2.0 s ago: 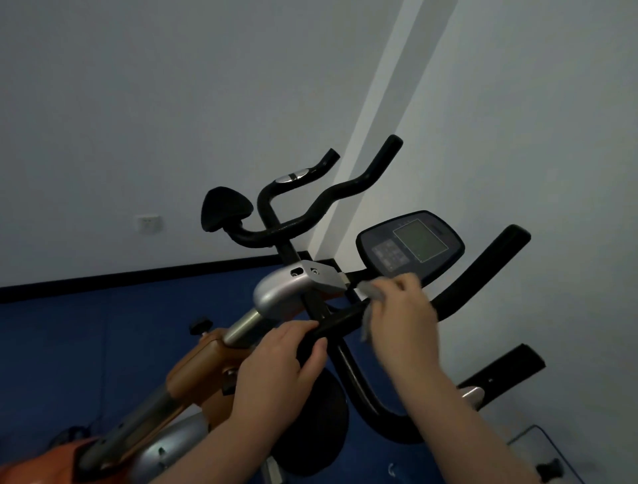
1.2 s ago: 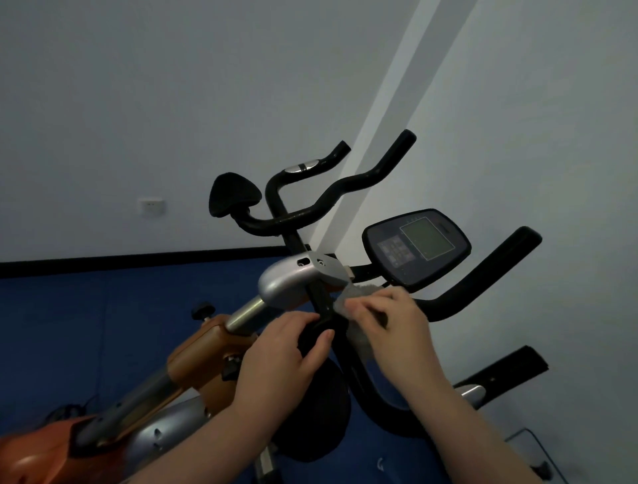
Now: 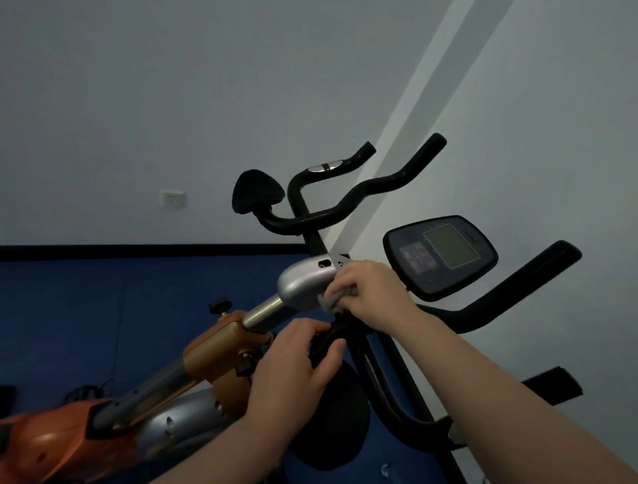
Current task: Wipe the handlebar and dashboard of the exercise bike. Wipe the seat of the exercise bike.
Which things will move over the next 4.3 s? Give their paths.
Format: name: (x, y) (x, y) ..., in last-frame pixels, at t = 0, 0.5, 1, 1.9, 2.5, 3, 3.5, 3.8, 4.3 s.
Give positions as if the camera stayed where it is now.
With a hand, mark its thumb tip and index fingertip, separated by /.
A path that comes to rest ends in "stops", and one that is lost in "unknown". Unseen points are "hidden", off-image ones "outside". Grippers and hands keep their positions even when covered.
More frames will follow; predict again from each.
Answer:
grey cleaning cloth: (337, 297) (339, 295) (335, 290) (372, 354) (467, 400) (524, 366) (436, 384) outside hidden
left hand: (343, 343)/(336, 332) (342, 345)/(338, 335) (343, 344)/(339, 333) (348, 350)/(350, 341) (408, 379)/(416, 380) (394, 391)/(394, 391) (250, 367)/(251, 357) outside unknown
right hand: (333, 302)/(321, 297) (342, 297)/(332, 292) (341, 290)/(331, 284) (371, 353)/(365, 349) (488, 427)/(474, 408) (551, 395)/(533, 375) (458, 389)/(436, 383) outside unknown

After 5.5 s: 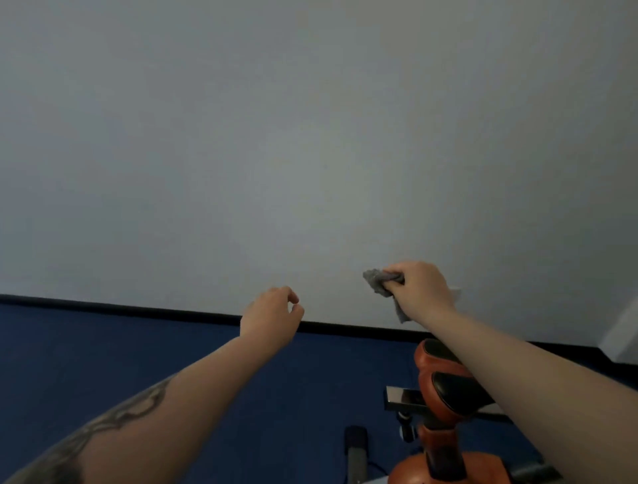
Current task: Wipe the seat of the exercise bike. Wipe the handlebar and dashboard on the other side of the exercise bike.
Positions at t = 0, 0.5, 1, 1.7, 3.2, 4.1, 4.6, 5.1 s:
grey cleaning cloth: (382, 282) (343, 226) (406, 219) (510, 202) outside outside outside outside
left hand: (296, 299)/(294, 294) (294, 224)/(295, 223) (367, 215)/(370, 216) (482, 194)/(488, 196) outside outside outside outside
right hand: (387, 280)/(387, 285) (345, 223)/(342, 227) (408, 218)/(405, 223) (514, 203)/(507, 206) outside outside outside outside

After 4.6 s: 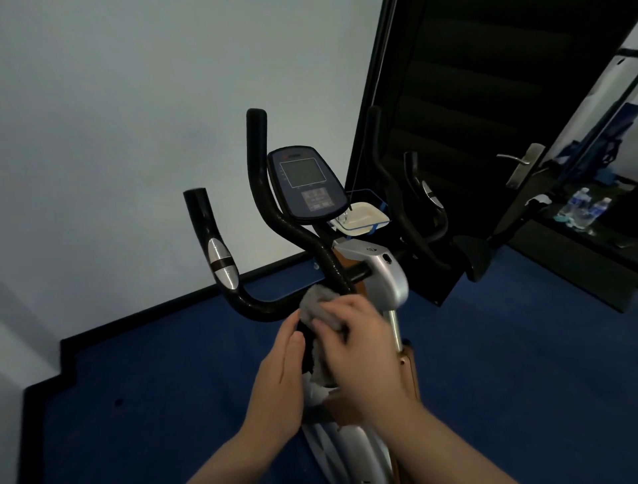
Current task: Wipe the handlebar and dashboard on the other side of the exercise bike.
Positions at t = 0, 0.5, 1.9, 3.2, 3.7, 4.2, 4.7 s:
grey cleaning cloth: (318, 309) (337, 305) (339, 251) (333, 258) (333, 254) (332, 251) (306, 230)
left hand: (299, 329)/(312, 302) (308, 316)/(327, 310) (314, 280)/(318, 273) (309, 280)/(312, 273) (305, 280)/(309, 273) (287, 260)/(294, 251) (231, 209)/(238, 200)
right hand: (318, 318)/(312, 302) (342, 339)/(327, 320) (329, 252)/(329, 237) (327, 261)/(334, 259) (329, 261)/(337, 261) (324, 254)/(331, 254) (299, 233)/(305, 229)

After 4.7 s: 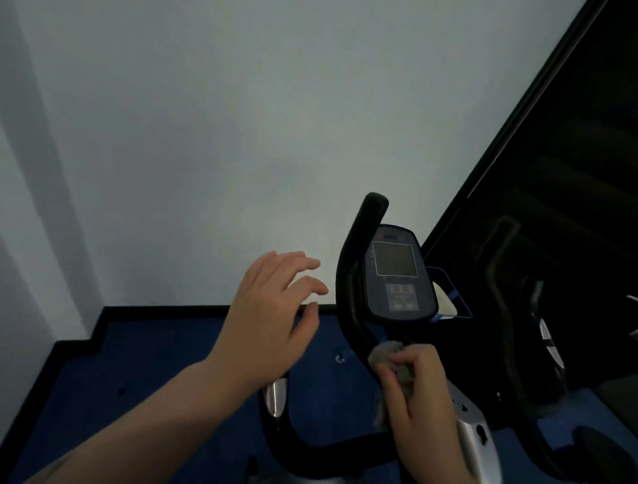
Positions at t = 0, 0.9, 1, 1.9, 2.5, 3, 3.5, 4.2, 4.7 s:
grey cleaning cloth: (390, 365) (352, 299) (351, 279) (365, 293) (386, 245) (381, 217) (370, 274) (381, 263) (375, 344)
left hand: (309, 304)/(321, 295) (311, 291)/(317, 283) (310, 290)/(316, 281) (310, 294)/(320, 282) (307, 298)/(318, 284) (306, 299)/(318, 286) (305, 296)/(315, 284) stops
right hand: (380, 364)/(390, 365) (339, 293)/(345, 293) (339, 269)/(347, 271) (350, 282)/(361, 287) (376, 226)/(393, 236) (363, 214)/(373, 210) (352, 270)/(352, 261) (369, 253)/(373, 248) (356, 356)/(360, 347)

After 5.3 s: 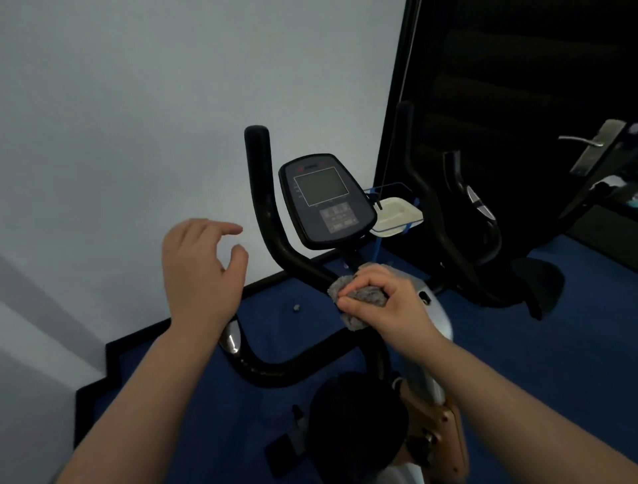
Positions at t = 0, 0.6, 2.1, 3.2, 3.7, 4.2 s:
grey cleaning cloth: (357, 298) (397, 301) (405, 317) (306, 346) (274, 376) (228, 328)
left hand: (233, 248)/(237, 233) (357, 344)/(358, 327) (335, 340)/(337, 323) (248, 376)/(254, 350) (222, 344)/(227, 324) (187, 305)/(196, 285)
right hand: (337, 305)/(341, 297) (382, 308)/(383, 302) (399, 293)/(387, 287) (311, 373)/(315, 349) (259, 385)/(262, 362) (213, 319)/(228, 327)

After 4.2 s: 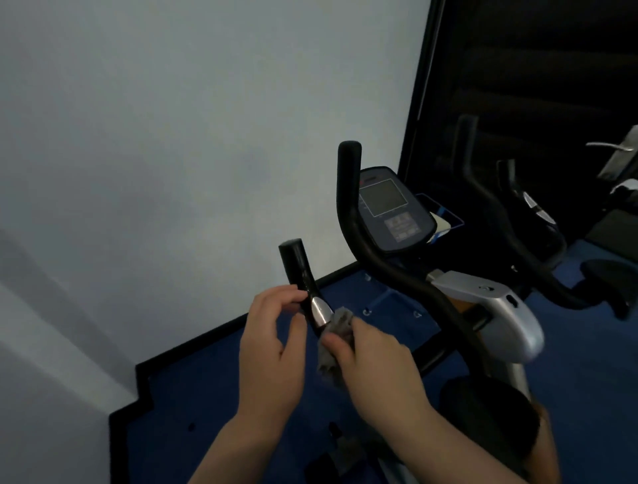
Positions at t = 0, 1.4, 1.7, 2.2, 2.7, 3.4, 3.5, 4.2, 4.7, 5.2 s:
grey cleaning cloth: (337, 337) (310, 287) (337, 350) (379, 367) (388, 374) (352, 362) (341, 351) (308, 248) (468, 347) outside
left hand: (298, 316)/(310, 295) (283, 273)/(290, 241) (304, 290)/(294, 244) (335, 319)/(335, 283) (336, 320)/(335, 282) (341, 317)/(319, 259) (325, 300)/(306, 243) (270, 262)/(285, 241) (398, 370)/(400, 326) outside
right hand: (325, 329)/(333, 336) (296, 295)/(303, 300) (321, 334)/(324, 330) (382, 395)/(380, 369) (395, 401)/(408, 374) (337, 367)/(341, 364) (322, 351)/(327, 348) (296, 271)/(299, 263) (448, 377)/(442, 336) outside

